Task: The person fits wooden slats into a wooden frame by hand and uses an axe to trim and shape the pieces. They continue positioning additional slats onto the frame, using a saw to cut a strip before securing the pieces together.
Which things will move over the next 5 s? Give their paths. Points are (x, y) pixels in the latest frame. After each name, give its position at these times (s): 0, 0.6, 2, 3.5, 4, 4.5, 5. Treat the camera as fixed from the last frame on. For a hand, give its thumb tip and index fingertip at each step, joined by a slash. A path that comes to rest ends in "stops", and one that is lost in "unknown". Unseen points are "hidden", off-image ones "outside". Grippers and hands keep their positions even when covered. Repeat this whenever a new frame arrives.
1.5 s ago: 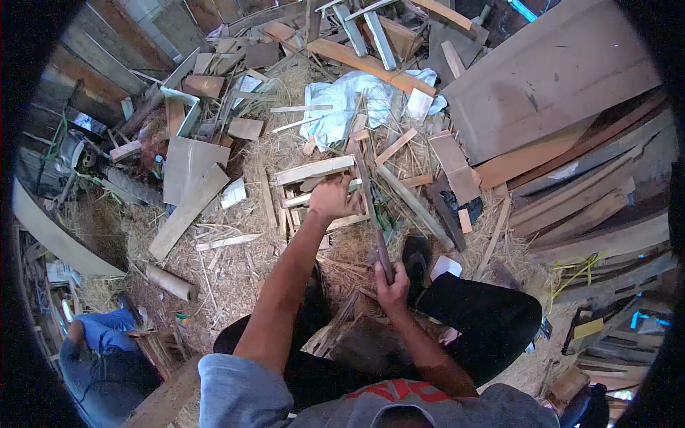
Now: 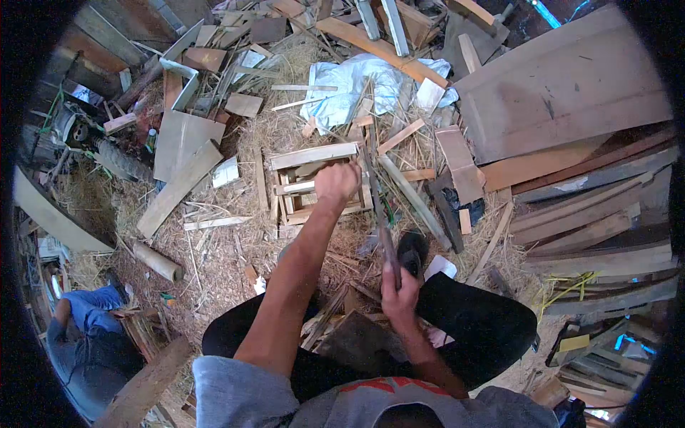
hand saw: (380, 214) (379, 211) (375, 196) (385, 206) (384, 217) (378, 208) (381, 199)
right hand: (388, 265)/(386, 279) (390, 252)/(386, 266) (381, 230)/(382, 241) (394, 246)/(391, 263) (392, 259)/(388, 272) (389, 254)/(385, 270) (388, 234)/(386, 251)

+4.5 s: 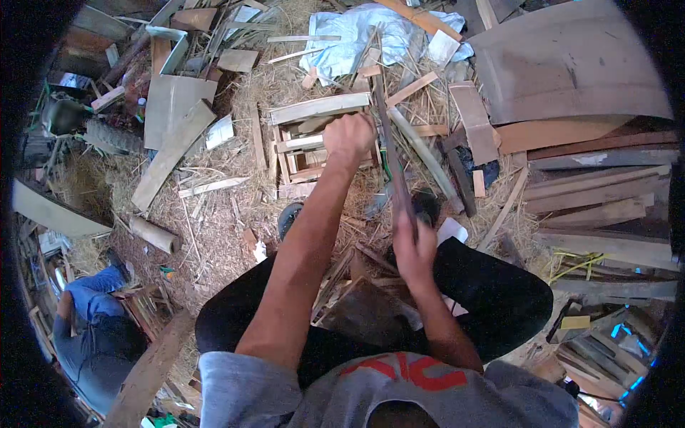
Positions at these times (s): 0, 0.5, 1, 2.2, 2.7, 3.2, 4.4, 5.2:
hand saw: (393, 164) (396, 153) (399, 171) (394, 107) (370, 92) stops
thin pale wooden slat: (319, 141) (321, 144) (321, 145) (293, 149) (320, 132) (312, 128) (318, 120) (315, 122)
left hand: (366, 114)/(357, 133) (366, 118)/(357, 135) (368, 119)/(359, 138) (346, 117)/(345, 108) (272, 144)/(270, 142) (267, 138)/(268, 136) (273, 138)/(274, 140) (272, 139)/(273, 141)
right hand: (403, 218)/(398, 236) (402, 194)/(399, 214) (412, 227)/(406, 237) (397, 128)/(403, 130) (379, 134)/(376, 134) (374, 131)/(372, 128) (372, 115)/(371, 117) (368, 117)/(369, 119)

